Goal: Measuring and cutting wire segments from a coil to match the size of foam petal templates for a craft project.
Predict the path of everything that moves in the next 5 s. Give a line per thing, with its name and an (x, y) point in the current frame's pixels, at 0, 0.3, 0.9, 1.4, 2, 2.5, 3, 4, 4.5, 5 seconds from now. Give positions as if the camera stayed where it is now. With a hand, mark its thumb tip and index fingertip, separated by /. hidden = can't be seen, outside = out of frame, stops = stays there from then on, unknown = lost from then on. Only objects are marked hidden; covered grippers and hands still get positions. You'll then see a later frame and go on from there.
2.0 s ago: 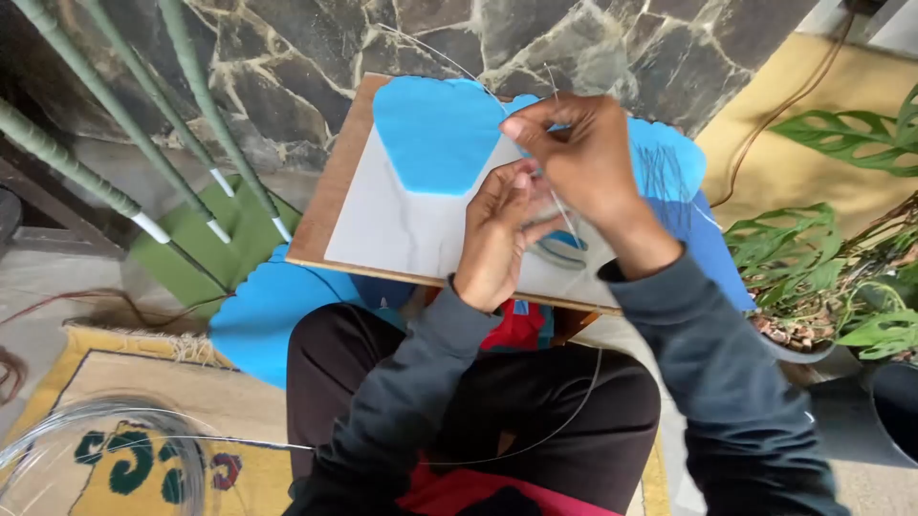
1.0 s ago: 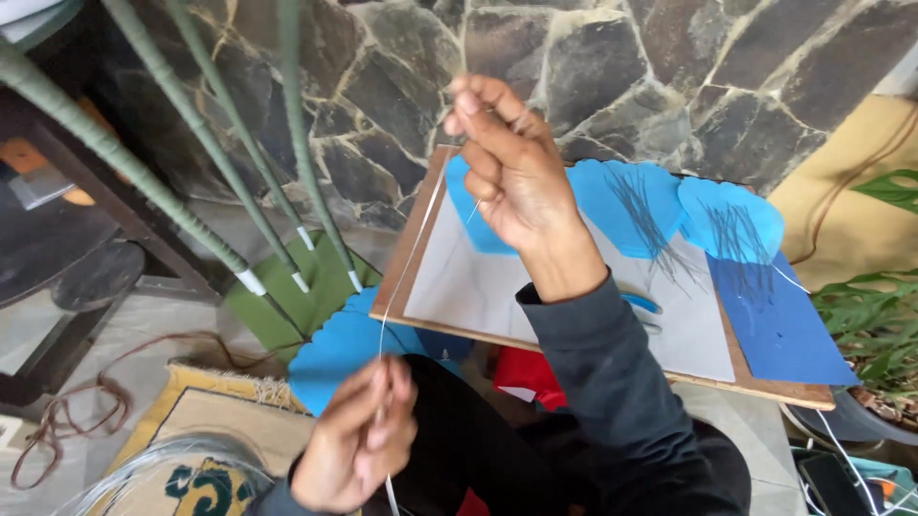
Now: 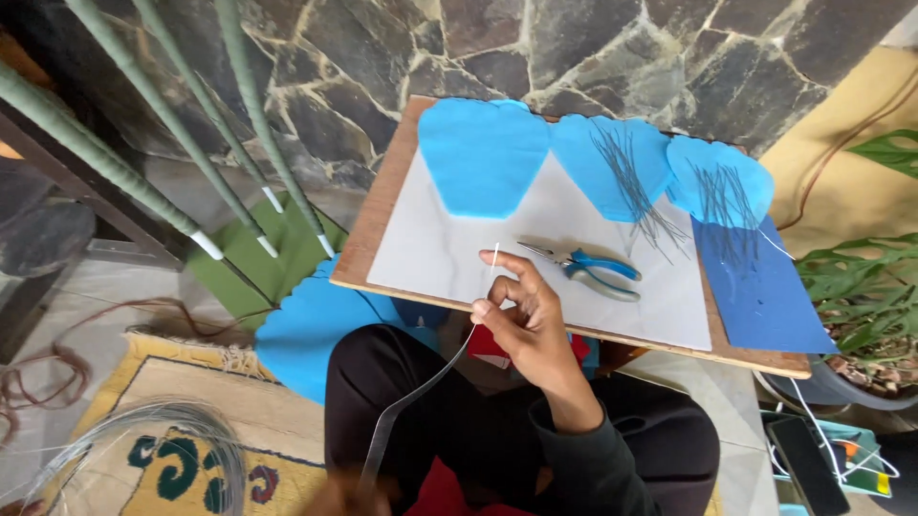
short straight wire segment: (489, 287) (514, 277) (535, 304) (515, 311) (484, 334) (478, 344) (466, 344) (495, 288) (528, 258) (538, 257)
long silver wire strand: (394, 409) (422, 397) (448, 352) (448, 355) (449, 361) (444, 371) (442, 404) (429, 384) (459, 408) (483, 430)
right hand: (477, 308)/(484, 254) (500, 301)/(511, 249) (511, 285)/(528, 235) (517, 281)/(506, 265) (495, 290)/(485, 288) (492, 298)/(484, 298) (488, 308)/(481, 302) (509, 213)/(514, 206) (556, 186)/(564, 178) (552, 186)/(562, 176)

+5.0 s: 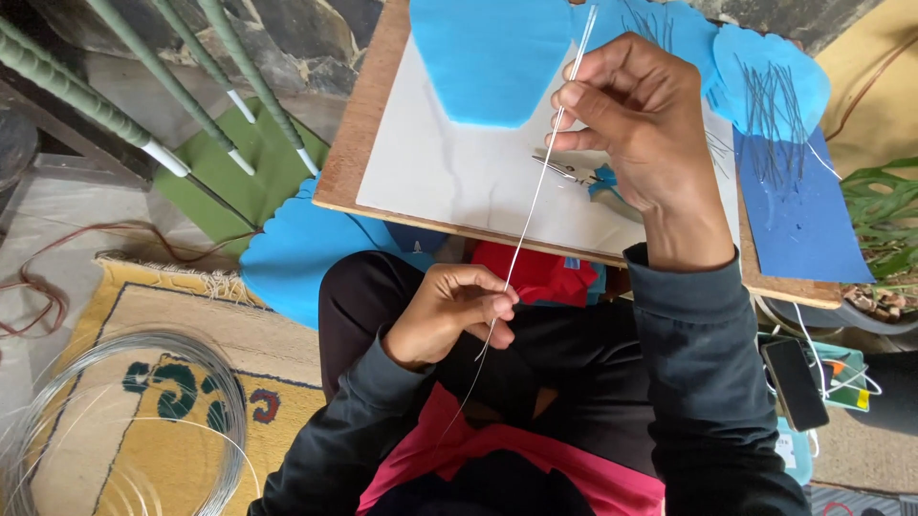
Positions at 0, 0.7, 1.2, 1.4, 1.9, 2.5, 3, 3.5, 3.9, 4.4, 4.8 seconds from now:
short straight wire segment: (541, 183) (538, 183) (533, 200) (534, 201) (541, 197) (558, 192) (454, 65) (414, 214) (355, 214) (367, 219) (365, 270)
long silver wire strand: (473, 381) (471, 388) (488, 388) (480, 380) (483, 372) (512, 382) (505, 325) (632, 377) (633, 456) (642, 341) (646, 341)
left hand: (505, 305)/(511, 299) (495, 330)/(511, 298) (509, 337)/(517, 309) (506, 325)/(511, 302) (502, 328)/(510, 306) (534, 315)/(536, 292) (479, 109)/(472, 82) (464, 201)/(455, 195) (467, 232)/(456, 234) (479, 264)/(483, 265) (482, 256)/(482, 249)
right hand: (564, 88)/(578, 75) (556, 90)/(565, 76) (545, 103)/(547, 87) (550, 109)/(551, 92) (555, 118)/(554, 82) (571, 94)/(568, 56) (506, 247)/(534, 180) (562, 261)/(536, 237) (507, 245)/(500, 240) (509, 237)/(505, 243) (497, 240)/(490, 248)

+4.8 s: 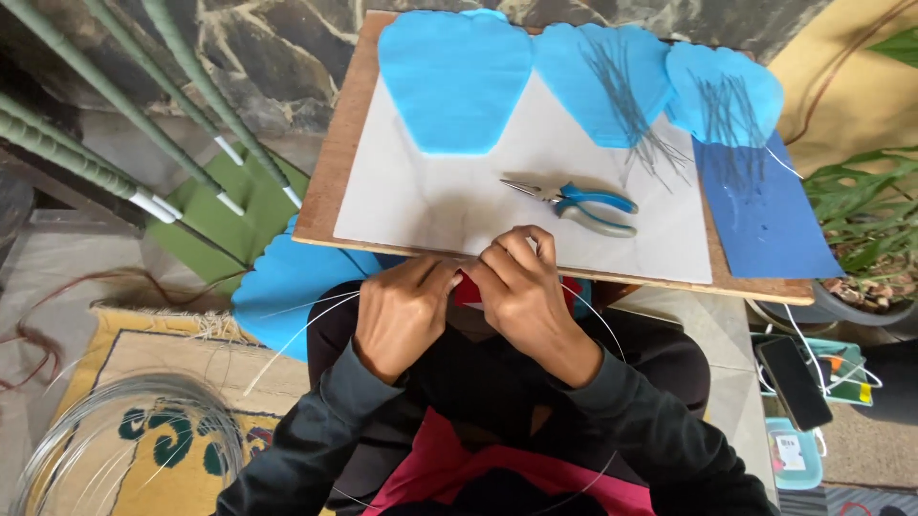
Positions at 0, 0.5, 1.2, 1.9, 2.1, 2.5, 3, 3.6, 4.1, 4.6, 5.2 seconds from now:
blue-handled needle-nose pliers: (565, 199) (567, 194) (620, 204) (487, 267) (489, 259) (490, 260) (490, 259) (496, 262) stops
short straight wire segment: (344, 295) (334, 289) (335, 294) (336, 308) (340, 310) stops
long silver wire strand: (617, 344) (623, 367) (612, 354) (609, 344) (609, 338) (611, 340) (609, 339) (611, 343) (617, 342) stops
left hand: (457, 274)/(457, 267) (429, 254)/(440, 257) (422, 244)/(429, 248) (431, 254)/(439, 259) (439, 257)/(446, 264) (443, 257)/(453, 262) (441, 257)/(453, 259) (447, 261)/(459, 262) stops
right hand: (468, 257)/(463, 266) (574, 213)/(577, 201) (636, 217)/(605, 223) (497, 327)/(486, 307) (492, 317)/(484, 294) (491, 313)/(485, 294) (494, 315)/(486, 295) (501, 314)/(488, 287) (502, 321)/(489, 291) (508, 312)/(499, 288) (508, 316)/(496, 291)

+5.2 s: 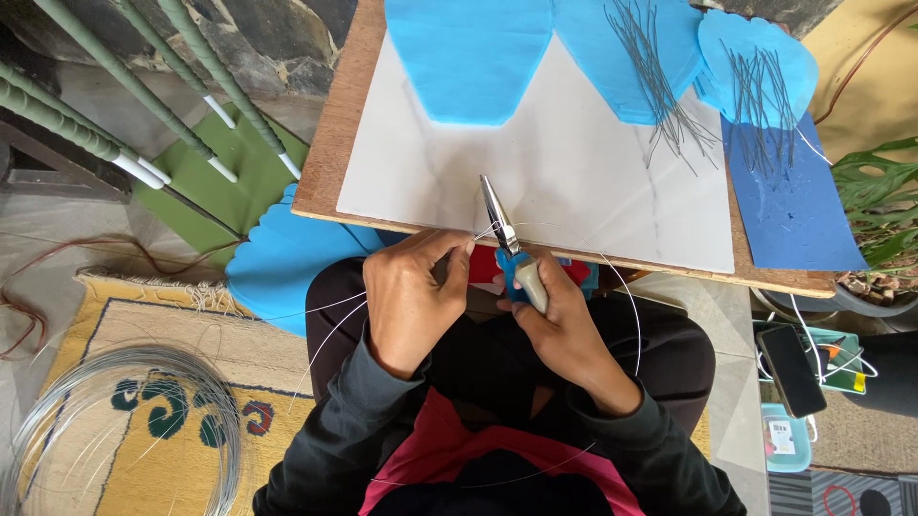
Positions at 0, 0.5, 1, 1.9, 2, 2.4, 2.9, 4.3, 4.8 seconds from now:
blue-handled needle-nose pliers: (511, 249) (512, 250) (511, 249) (525, 200) (530, 186) (539, 167) (534, 132) (579, 114) (588, 106)
short straight wire segment: (350, 298) (348, 298) (351, 298) (359, 262) (365, 249) (371, 225) (377, 182) (482, 46) (471, 52)
long silver wire strand: (640, 337) (639, 337) (633, 336) (644, 301) (650, 296) (650, 274) (601, 334) (615, 336) (623, 320)
short curved wire segment: hidden hidden hidden hidden hidden hidden hidden (505, 27) (472, 56)
left hand: (462, 246)/(477, 246) (461, 246)/(476, 246) (464, 249)/(479, 248) (468, 202)/(483, 200) (468, 188)/(484, 187) (477, 162)/(491, 163) (473, 127)/(488, 127) (508, 103)/(505, 117) (479, 109)/(495, 117)
right hand: (519, 303)/(507, 276) (521, 303)/(511, 281) (519, 301)/(510, 282) (510, 228)/(520, 221) (509, 214)/(527, 207) (515, 190)/(535, 192) (520, 160)/(524, 174) (562, 138)/(561, 161) (566, 128)/(563, 152)

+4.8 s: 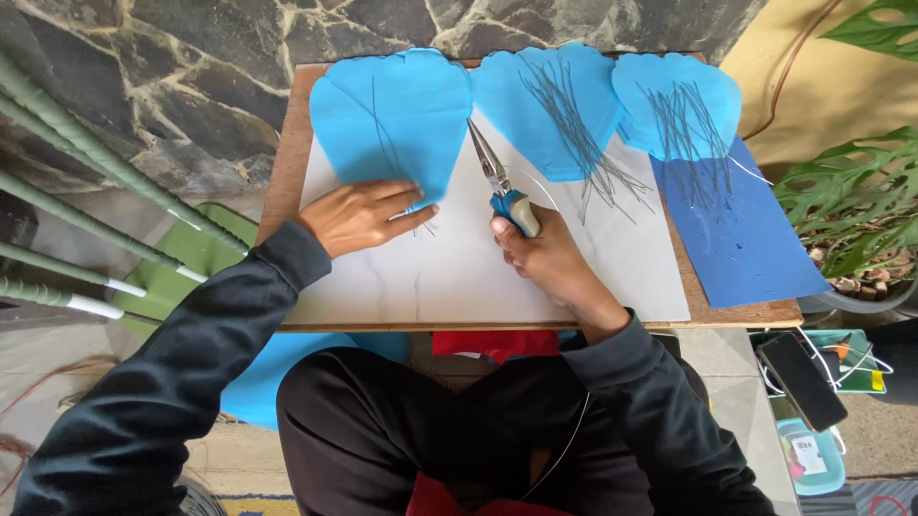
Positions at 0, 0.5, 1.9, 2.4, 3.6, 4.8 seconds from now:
blue-handled needle-nose pliers: (505, 193) (500, 199) (466, 304) (523, 330) (466, 294) (466, 294)
short straight wire segment: (387, 155) (386, 165) (411, 224) (352, 209) (442, 249) (471, 322)
long silver wire strand: (584, 404) (581, 409) (568, 434) (555, 425) (510, 437) (535, 445)
left hand: (407, 204)/(424, 209) (390, 150)/(382, 158) (470, 231)/(476, 237) (384, 223)/(408, 233) (470, 298)/(469, 327) (467, 356)/(479, 317)
right hand: (492, 212)/(496, 234) (491, 218)/(492, 235) (482, 307)/(463, 292) (564, 317)/(533, 318) (486, 285)/(482, 288) (501, 252)/(489, 269)

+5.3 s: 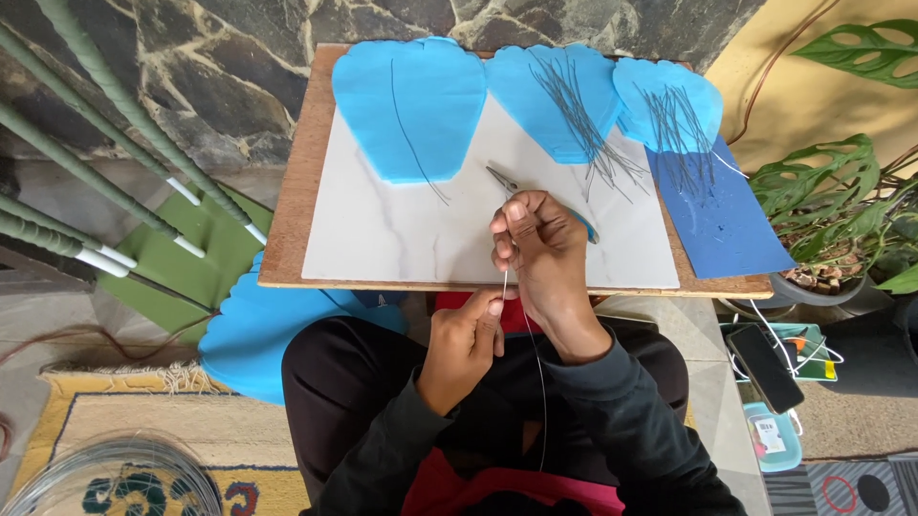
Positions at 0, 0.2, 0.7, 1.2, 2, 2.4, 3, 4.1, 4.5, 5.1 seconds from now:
short straight wire segment: (505, 281) (507, 277) (501, 273) (500, 277) (493, 322) (494, 325) (490, 326) (483, 325) (486, 326) (494, 324)
long silver wire strand: (542, 380) (543, 381) (542, 379) (543, 392) (544, 416) (543, 416) (542, 418) (535, 424) (538, 428) (544, 433)
left hand: (494, 302)/(519, 291) (503, 303)/(518, 310) (498, 296)/(505, 316) (498, 289)/(503, 299) (491, 295)/(499, 288) (493, 296)/(498, 287) (489, 291)/(495, 281) (481, 288)/(489, 278) (488, 291)/(495, 279) (497, 296)/(504, 285)
right hand: (517, 200)/(508, 212) (515, 199)/(506, 212) (515, 202)/(503, 214) (508, 210)/(500, 220) (505, 222)/(492, 234) (506, 223)/(497, 234) (479, 230)/(488, 210) (487, 224)/(487, 220) (488, 228)/(478, 218) (498, 229)/(487, 219)

